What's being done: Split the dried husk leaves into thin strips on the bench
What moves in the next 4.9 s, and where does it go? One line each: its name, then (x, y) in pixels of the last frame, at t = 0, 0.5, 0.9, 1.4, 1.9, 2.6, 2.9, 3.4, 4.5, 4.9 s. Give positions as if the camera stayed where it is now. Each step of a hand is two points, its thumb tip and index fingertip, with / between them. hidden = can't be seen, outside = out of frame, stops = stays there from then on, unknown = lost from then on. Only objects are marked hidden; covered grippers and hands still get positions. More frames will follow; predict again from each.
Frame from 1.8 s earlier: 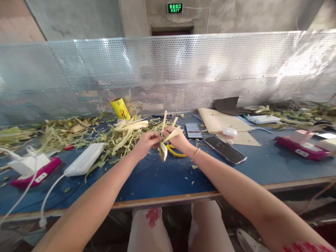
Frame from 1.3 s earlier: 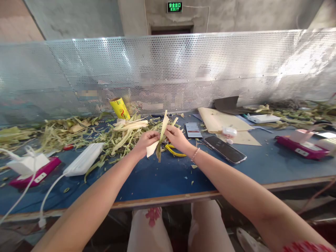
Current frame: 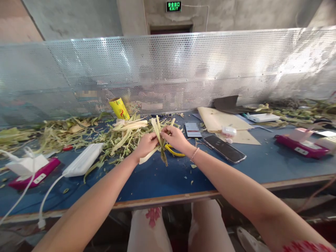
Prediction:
pale green husk strip bunch: (160, 139) (161, 137) (158, 142) (158, 144) (155, 140) (152, 140) (153, 144) (159, 134) (159, 133) (154, 132)
left hand: (163, 139)/(161, 144) (164, 136)/(165, 138) (159, 133)/(156, 137) (157, 134)/(155, 134) (152, 127)/(149, 128) (152, 127)/(150, 127) (151, 130)/(145, 130) (159, 139)/(157, 130) (160, 131)/(159, 135) (156, 129)/(154, 134)
right hand: (162, 133)/(162, 136) (163, 130)/(163, 134) (161, 138)/(162, 140) (160, 139)/(159, 142) (162, 138)/(162, 135) (156, 146)/(154, 147) (157, 151)/(154, 153) (159, 137)/(160, 137) (159, 137)/(157, 139) (159, 141)/(151, 140)

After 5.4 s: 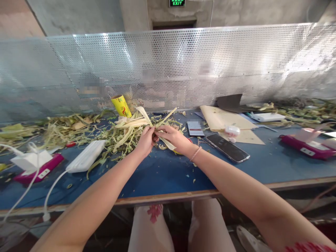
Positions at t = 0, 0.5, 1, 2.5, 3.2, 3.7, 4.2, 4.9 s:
pale green husk strip bunch: (155, 130) (154, 129) (156, 128) (157, 130) (161, 130) (161, 129) (156, 130) (162, 127)
left hand: (157, 126)/(154, 130) (157, 126)/(154, 130) (160, 124)/(157, 127) (161, 130)/(156, 128) (165, 137)/(163, 137) (162, 129)/(158, 133) (153, 125)/(151, 128) (164, 134)/(159, 136)
right hand: (161, 139)/(152, 136) (160, 140)/(151, 136) (163, 133)/(159, 130) (155, 141)/(155, 124) (160, 134)/(159, 131) (166, 128)/(163, 126) (161, 137)/(157, 131) (162, 128)/(167, 136)

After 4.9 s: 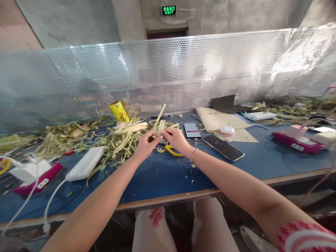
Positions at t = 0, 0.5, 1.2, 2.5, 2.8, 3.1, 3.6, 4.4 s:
pale green husk strip bunch: (159, 131) (159, 129) (160, 131) (158, 133) (160, 135) (161, 137) (159, 141) (160, 138)
right hand: (160, 132)/(165, 140) (164, 126)/(161, 130) (161, 132)/(161, 135) (159, 137)/(161, 140) (168, 123)/(160, 122) (165, 127)/(164, 138) (159, 137)/(166, 144) (165, 132)/(171, 138)

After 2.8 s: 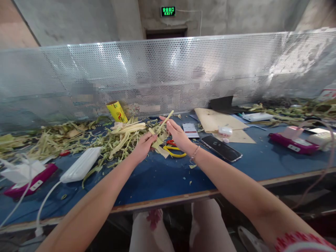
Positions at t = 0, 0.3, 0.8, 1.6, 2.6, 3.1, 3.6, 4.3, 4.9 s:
left hand: (158, 135)/(155, 141) (160, 136)/(156, 139) (157, 140)/(154, 138) (156, 140)/(151, 135) (154, 134)/(154, 136) (155, 136)/(154, 134) (156, 133)/(155, 133) (159, 133)/(156, 137) (157, 133)/(155, 139)
right hand: (167, 123)/(158, 122) (163, 127)/(163, 138) (158, 138)/(164, 144) (163, 133)/(169, 138) (158, 136)/(163, 142) (159, 137)/(162, 142) (156, 136)/(161, 139) (163, 128)/(166, 134) (166, 125)/(168, 131)

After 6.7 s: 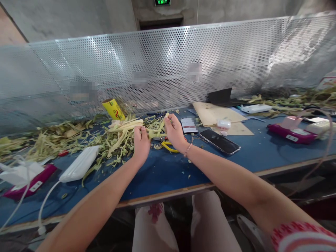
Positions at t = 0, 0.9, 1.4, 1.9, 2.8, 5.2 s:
left hand: (144, 126)/(145, 131) (147, 126)/(145, 130) (146, 126)/(143, 129) (143, 126)/(142, 131) (153, 127)/(150, 132) unknown
right hand: (165, 118)/(166, 124) (157, 128)/(157, 133) (157, 125)/(160, 132) (158, 123)/(155, 130) (157, 128)/(161, 133) (156, 127)/(158, 133)

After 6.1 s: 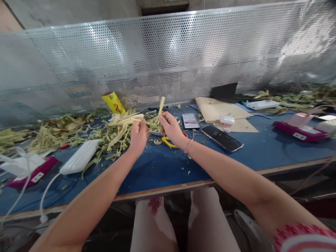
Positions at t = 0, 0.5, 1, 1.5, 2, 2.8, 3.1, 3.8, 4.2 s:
pale green husk strip bunch: (160, 119) (154, 123) (153, 123) (150, 125) (153, 124) (152, 124) (153, 124) (157, 121) (157, 122)
left hand: (145, 119)/(145, 125) (152, 121)/(149, 129) (149, 117)/(144, 127) (142, 118)/(140, 127) (151, 121)/(149, 127) (146, 118)/(142, 128) (149, 118)/(144, 127) (154, 130)/(154, 130) (155, 126)/(153, 130)

